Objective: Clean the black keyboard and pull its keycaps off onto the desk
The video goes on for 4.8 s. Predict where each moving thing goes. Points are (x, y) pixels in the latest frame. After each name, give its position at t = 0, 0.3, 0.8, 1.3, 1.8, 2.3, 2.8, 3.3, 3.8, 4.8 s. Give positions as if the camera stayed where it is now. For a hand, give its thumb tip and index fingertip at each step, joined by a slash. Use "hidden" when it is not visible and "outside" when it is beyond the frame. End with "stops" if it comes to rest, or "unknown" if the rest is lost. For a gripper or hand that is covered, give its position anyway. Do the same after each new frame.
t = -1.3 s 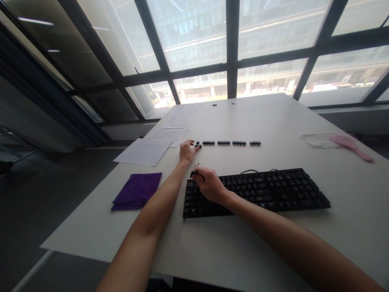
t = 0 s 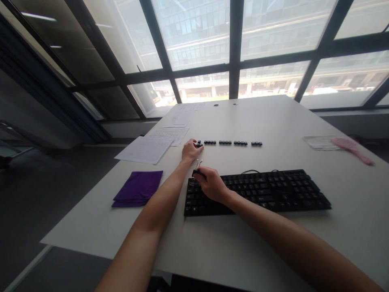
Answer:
wire keycap puller: (196, 170) (196, 170) (198, 168) (198, 172) (199, 175) (207, 167) (206, 169) (207, 169) (203, 172) (202, 173)
black keycap: hidden hidden hidden hidden hidden (202, 181) (200, 179) (199, 176) (194, 166) (204, 146)
left hand: (203, 147)/(197, 143) (202, 147)/(197, 142) (194, 151)/(194, 149) (196, 175)/(198, 176) (198, 188)/(201, 185) (204, 188)/(204, 184) (205, 177)/(206, 175) (200, 175)/(202, 174) (195, 166)/(195, 163) (204, 146)/(206, 145)
right hand: (195, 175)/(196, 180) (196, 174)/(197, 180) (198, 173)/(200, 178) (199, 176)/(198, 181) (199, 180)/(198, 184) (203, 171)/(205, 179) (204, 172)/(203, 177) (205, 173)/(202, 176) (202, 175)/(200, 180) (201, 176)/(201, 181)

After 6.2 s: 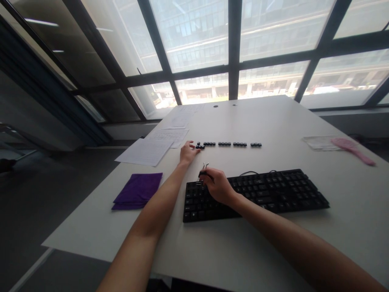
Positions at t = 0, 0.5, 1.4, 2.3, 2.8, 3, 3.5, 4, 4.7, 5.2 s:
wire keycap puller: (202, 172) (204, 171) (203, 177) (210, 168) (211, 166) (211, 166) (211, 165) (210, 166) (209, 168) (215, 163)
black keycap: hidden hidden hidden (206, 179) (206, 178) (206, 176) (194, 164) (206, 151) (205, 146) (205, 147)
left hand: (200, 150)/(194, 142) (194, 155)/(196, 151) (206, 192)/(206, 187) (207, 181)/(206, 174) (206, 181)/(208, 177) (207, 182)/(209, 178) (197, 166)/(196, 163) (206, 153)/(207, 152) (207, 148)/(207, 147) (205, 148)/(205, 145)
right hand: (202, 175)/(201, 180) (203, 174)/(206, 181) (204, 180)/(205, 186) (208, 171)/(209, 176) (209, 168)/(209, 172) (209, 168)/(209, 173) (209, 168)/(209, 173) (209, 169)/(210, 175) (207, 171)/(208, 176) (212, 166)/(212, 172)

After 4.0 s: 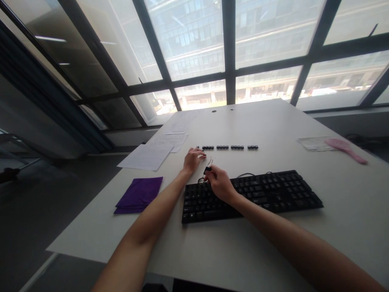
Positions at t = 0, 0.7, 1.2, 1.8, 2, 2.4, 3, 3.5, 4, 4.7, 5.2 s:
wire keycap puller: (208, 169) (207, 170) (212, 166) (203, 177) (201, 180) (207, 176) (210, 171) (214, 165) stops
black keycap: hidden hidden hidden hidden hidden hidden (206, 182) (206, 181) (191, 170) (207, 155) (207, 150)
left hand: (205, 156)/(206, 156) (205, 152)/(206, 150) (204, 152)/(204, 149) (202, 181)/(203, 185) (202, 184)/(204, 184) (207, 192)/(210, 188) (208, 185)/(208, 180) (207, 186)/(209, 183) (193, 171)/(194, 170) (206, 157)/(208, 156) (208, 152)/(209, 151)
right hand: (206, 172)/(207, 177) (205, 173)/(205, 178) (209, 168)/(209, 174) (203, 180)/(206, 185) (203, 184)/(204, 189) (207, 179)/(210, 186) (209, 173)/(210, 178) (212, 167)/(212, 173) stops

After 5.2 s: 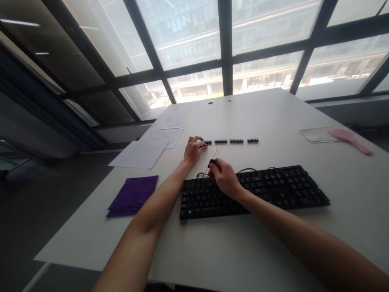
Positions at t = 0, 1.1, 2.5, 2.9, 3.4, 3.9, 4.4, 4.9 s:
black keycap: hidden hidden (210, 179) (211, 178) (198, 160) (210, 146) stops
left hand: (206, 147)/(207, 146) (206, 173)/(208, 177) (211, 182)/(212, 171) (211, 180)/(213, 176) (199, 161)/(200, 159) (209, 148)/(210, 147) (209, 147)/(210, 145) (208, 146)/(208, 142)

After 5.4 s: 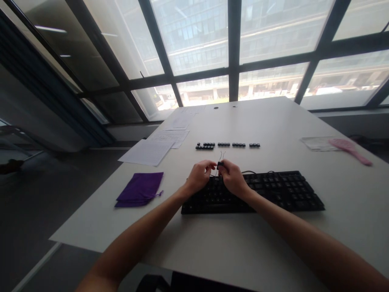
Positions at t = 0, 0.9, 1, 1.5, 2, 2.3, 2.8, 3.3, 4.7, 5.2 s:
wire keycap puller: (221, 164) (216, 172) (217, 172) (221, 167) (224, 162) (222, 162) (222, 163) (225, 160) (223, 162) (228, 160)
black keycap: hidden hidden hidden (218, 178) (217, 175) (218, 175) (218, 176) (209, 163) (214, 148) (216, 149)
left hand: (211, 166)/(217, 166) (218, 185)/(218, 184) (219, 185)/(218, 183) (219, 181)/(221, 177) (217, 178)/(220, 173) (217, 178)/(220, 175) (219, 180)/(221, 176) (211, 165)/(211, 162) (215, 148)/(216, 148) (214, 148)/(217, 147)
right hand: (219, 166)/(220, 172) (217, 175)/(219, 181) (217, 175)/(220, 181) (220, 169)/(222, 174) (221, 165)/(221, 169) (220, 165)/(221, 170) (220, 165)/(222, 171) (223, 163)/(223, 167) (221, 164)/(222, 170) (226, 161)/(225, 166)

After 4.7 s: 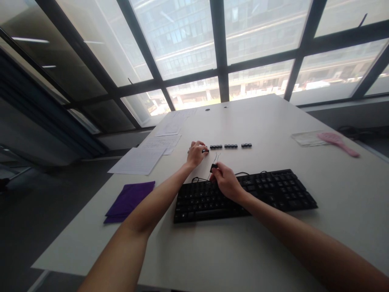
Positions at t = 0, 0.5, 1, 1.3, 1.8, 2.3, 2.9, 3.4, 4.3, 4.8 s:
wire keycap puller: (215, 166) (219, 164) (210, 172) (207, 176) (215, 172) (217, 167) stops
black keycap: hidden hidden hidden hidden (211, 185) (209, 180) (213, 181) (212, 159) (210, 151) (210, 152)
left hand: (207, 152)/(209, 151) (206, 151)/(209, 151) (205, 176)/(210, 179) (203, 176)/(209, 179) (215, 187)/(215, 185) (212, 183)/(211, 178) (211, 182)/(212, 179) (213, 159)/(214, 159) (211, 152)/(212, 150) (209, 150)/(210, 147)
right hand: (212, 169)/(214, 175) (217, 166)/(216, 171) (211, 175)/(214, 182) (210, 182)/(210, 186) (214, 175)/(217, 181) (214, 170)/(215, 173) stops

